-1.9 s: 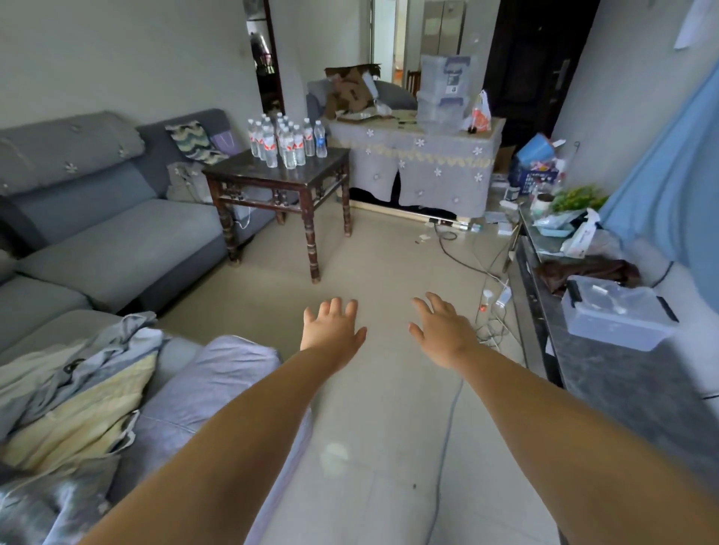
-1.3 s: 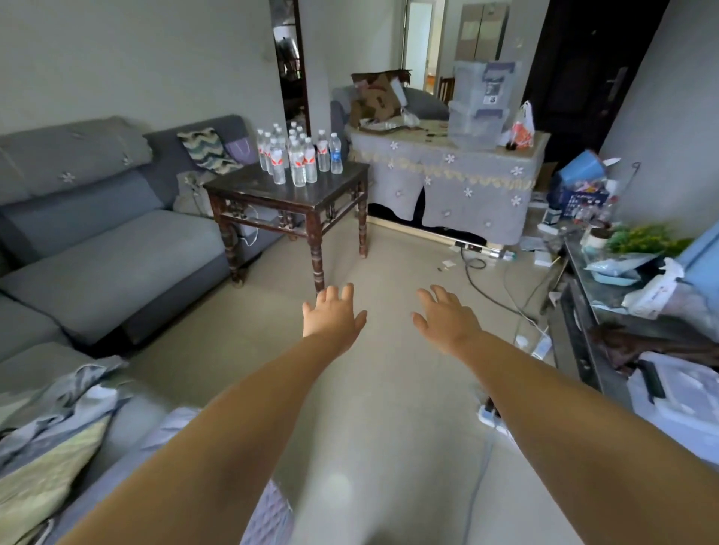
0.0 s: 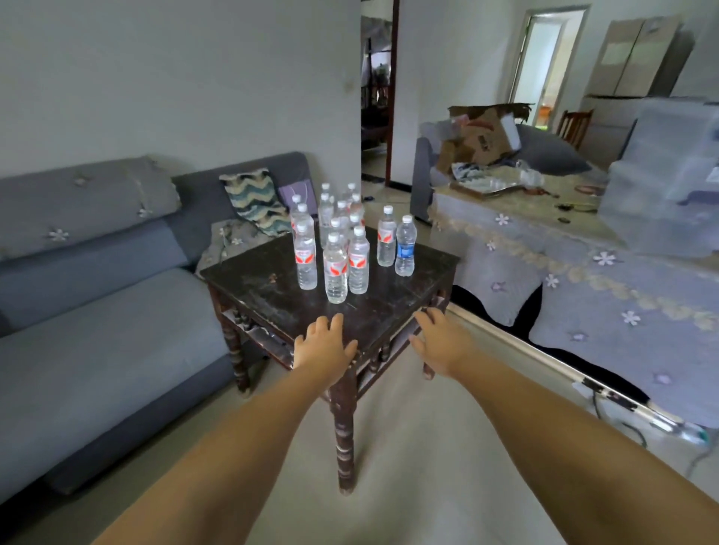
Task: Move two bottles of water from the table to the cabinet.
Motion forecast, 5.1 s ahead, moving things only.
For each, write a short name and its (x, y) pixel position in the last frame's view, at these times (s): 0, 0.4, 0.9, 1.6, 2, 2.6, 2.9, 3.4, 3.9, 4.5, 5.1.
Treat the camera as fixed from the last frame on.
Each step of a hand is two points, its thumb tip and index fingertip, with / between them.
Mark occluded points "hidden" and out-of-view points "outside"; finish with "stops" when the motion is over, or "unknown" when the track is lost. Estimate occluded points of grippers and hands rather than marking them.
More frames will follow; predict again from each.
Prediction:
red-label water bottle: (335, 271) (335, 271) (335, 271) (342, 277) (366, 282) (519, 391) outside hidden hidden hidden hidden
red-label water bottle: (358, 262) (358, 262) (358, 262) (372, 268) (410, 281) (604, 466) outside hidden hidden hidden hidden
left hand: (355, 339)/(337, 314) (338, 280)/(326, 266) (348, 279)/(328, 269) (355, 277)/(343, 277) (379, 282)/(372, 280) (532, 416)/(532, 404) outside unknown
right hand: (411, 333)/(415, 311) (382, 273)/(388, 261) (357, 278)/(373, 265) (360, 273)/(373, 267) (396, 283)/(414, 278) (572, 436)/(625, 469) outside unknown

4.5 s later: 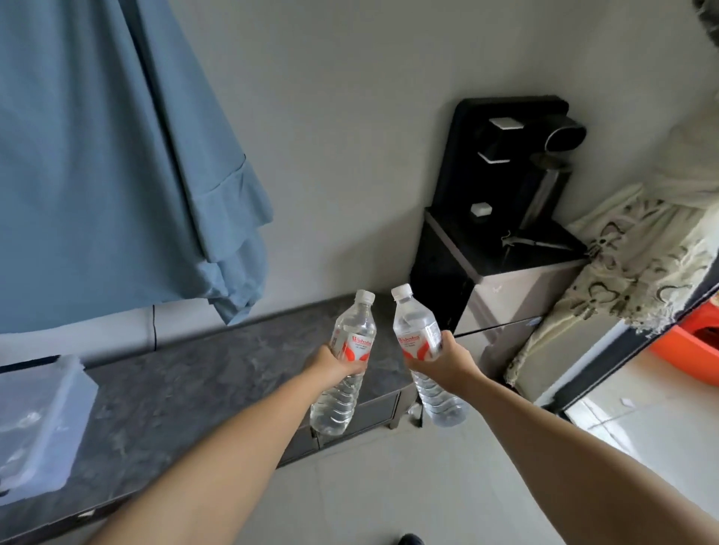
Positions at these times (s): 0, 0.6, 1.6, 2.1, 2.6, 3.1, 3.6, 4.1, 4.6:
red-label water bottle: (345, 363) (351, 287) (370, 277) (369, 279) (369, 279) hidden hidden hidden hidden
red-label water bottle: (426, 355) (411, 269) (392, 279) (389, 283) (389, 283) hidden hidden hidden hidden
left hand: (371, 365)/(350, 358) (366, 289)/(350, 285) (382, 285)/(374, 269) (371, 275)/(348, 264) (331, 243)/(319, 238) (268, 299)/(245, 310) outside unknown
right hand: (403, 357)/(428, 345) (396, 274)/(413, 269) (379, 287)/(391, 283) (394, 275)/(410, 262) (371, 234)/(367, 226) (295, 270)/(286, 272) (123, 509)/(122, 507) unknown

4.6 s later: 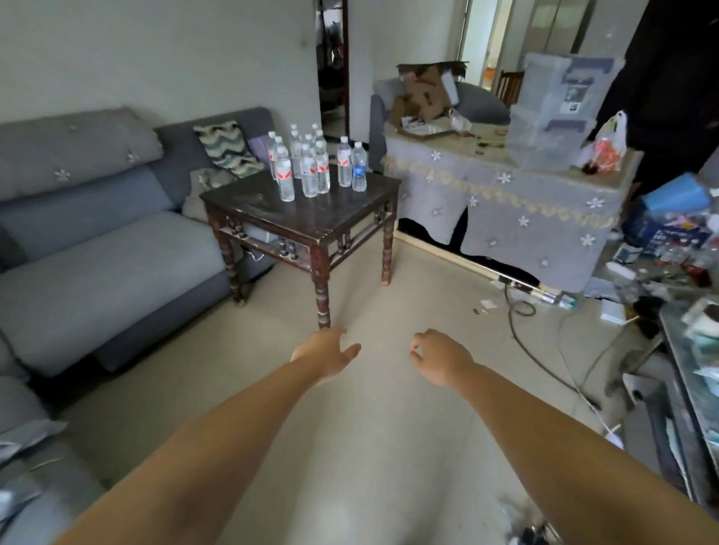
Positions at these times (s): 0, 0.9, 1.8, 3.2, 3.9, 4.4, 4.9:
red-label water bottle: (284, 174) (284, 174) (284, 174) (349, 182) (441, 263) (551, 426) outside
red-label water bottle: (309, 172) (309, 172) (309, 172) (375, 189) (446, 305) (524, 504) outside
left hand: (357, 345)/(344, 333) (301, 193)/(293, 195) (290, 185)/(278, 185) (355, 185)/(354, 182) (443, 276)/(456, 269) (540, 446)/(576, 450) outside
right hand: (413, 349)/(414, 346) (335, 199)/(337, 204) (308, 176)/(314, 170) (366, 187)/(385, 189) (445, 295)/(469, 319) (544, 482)/outside outside

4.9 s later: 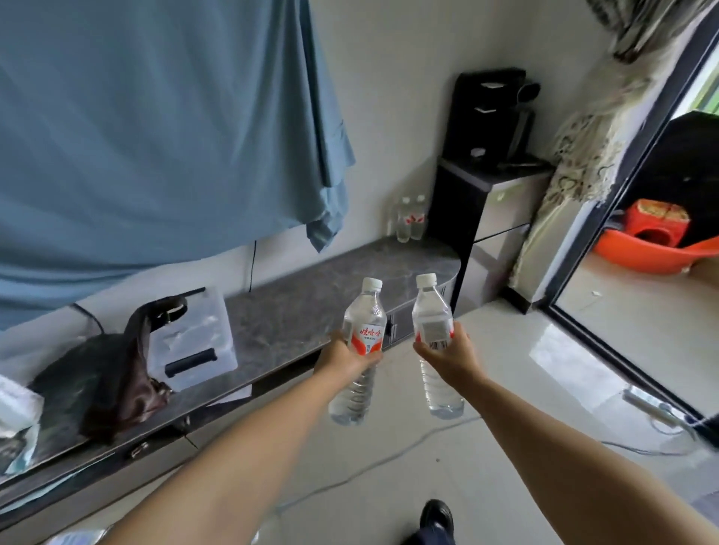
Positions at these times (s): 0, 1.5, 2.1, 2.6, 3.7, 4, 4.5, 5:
red-label water bottle: (358, 352) (386, 222) (376, 231) (376, 232) (386, 203) hidden hidden hidden
red-label water bottle: (437, 346) (410, 212) (392, 224) (392, 224) (397, 199) hidden hidden hidden
left hand: (384, 353)/(359, 341) (396, 219)/(383, 219) (385, 228)/(373, 227) (386, 228)/(377, 229) (366, 201)/(355, 204) (335, 225)/(323, 232) (315, 366)/(295, 380) outside
right hand: (414, 342)/(436, 331) (404, 216)/(410, 211) (384, 229)/(391, 225) (389, 227)/(393, 226) (377, 196)/(377, 200) (339, 215)/(336, 220) (299, 331)/(292, 338) (207, 505)/(199, 512)

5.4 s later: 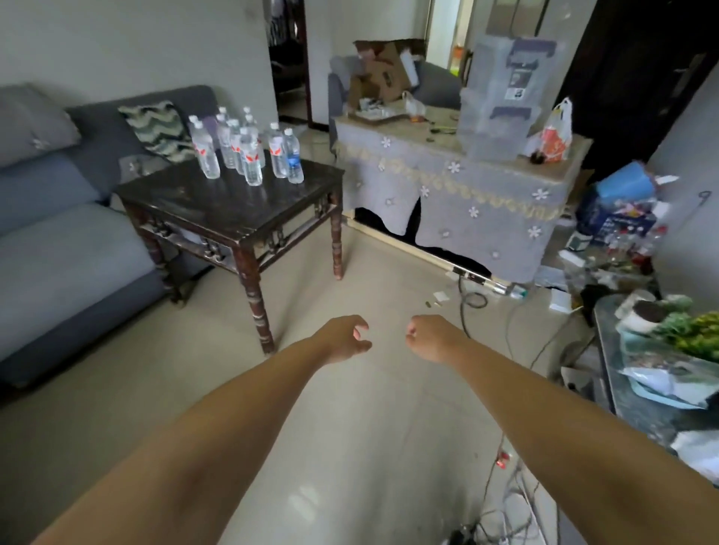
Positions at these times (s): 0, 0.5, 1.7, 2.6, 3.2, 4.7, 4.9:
red-label water bottle: (252, 158) (252, 158) (252, 158) (255, 158) (327, 154) (447, 348) (438, 415)
blue-label water bottle: (293, 156) (293, 156) (293, 156) (297, 158) (360, 155) (405, 410) (382, 489)
left hand: (369, 342)/(365, 330) (308, 239)/(305, 235) (268, 170)/(258, 173) (265, 158)/(256, 159) (333, 153)/(334, 156) (441, 361)/(456, 370) (427, 435)/(442, 447)
right hand: (410, 331)/(412, 331) (341, 230)/(344, 235) (297, 162)/(308, 162) (290, 162)/(296, 162) (354, 153)/(362, 156) (422, 393)/(424, 429) (402, 471)/(397, 504)

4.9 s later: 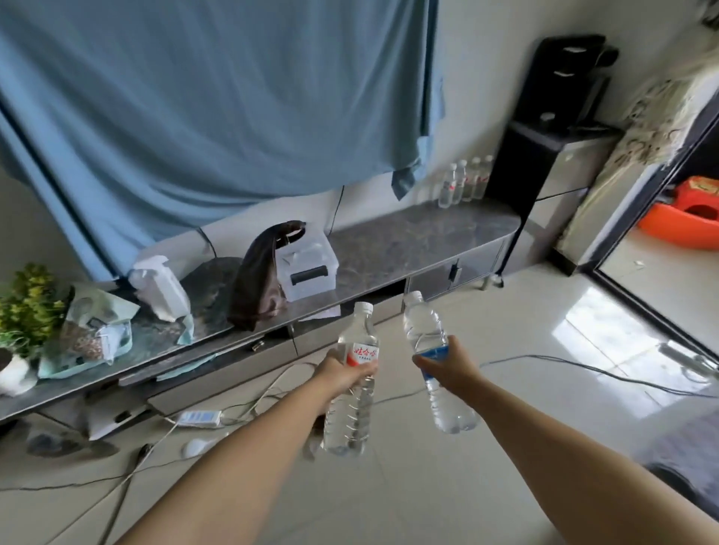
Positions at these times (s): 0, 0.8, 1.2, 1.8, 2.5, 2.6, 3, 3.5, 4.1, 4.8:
red-label water bottle: (352, 379) (436, 211) (475, 182) (493, 158) (491, 166) (489, 169) (488, 173) (495, 157) (495, 157) hidden
blue-label water bottle: (436, 362) (491, 219) (522, 185) (531, 155) (510, 164) (505, 168) (500, 171) (506, 157) (506, 157) hidden
left hand: (379, 367)/(368, 361) (451, 218)/(444, 217) (487, 187)/(475, 192) (503, 163)/(488, 167) (495, 180)/(484, 178) (493, 183)/(482, 181) (493, 186)/(479, 181) (495, 171)/(479, 170) (453, 152)/(441, 154) (439, 262)/(426, 285)
right hand: (415, 362)/(427, 355) (475, 227)/(486, 227) (506, 196)/(514, 196) (523, 170)/(526, 171) (500, 181)/(505, 177) (495, 183)/(501, 180) (491, 186)/(495, 184) (501, 174)/(506, 168) (468, 146)/(461, 151) (425, 237)/(414, 246)

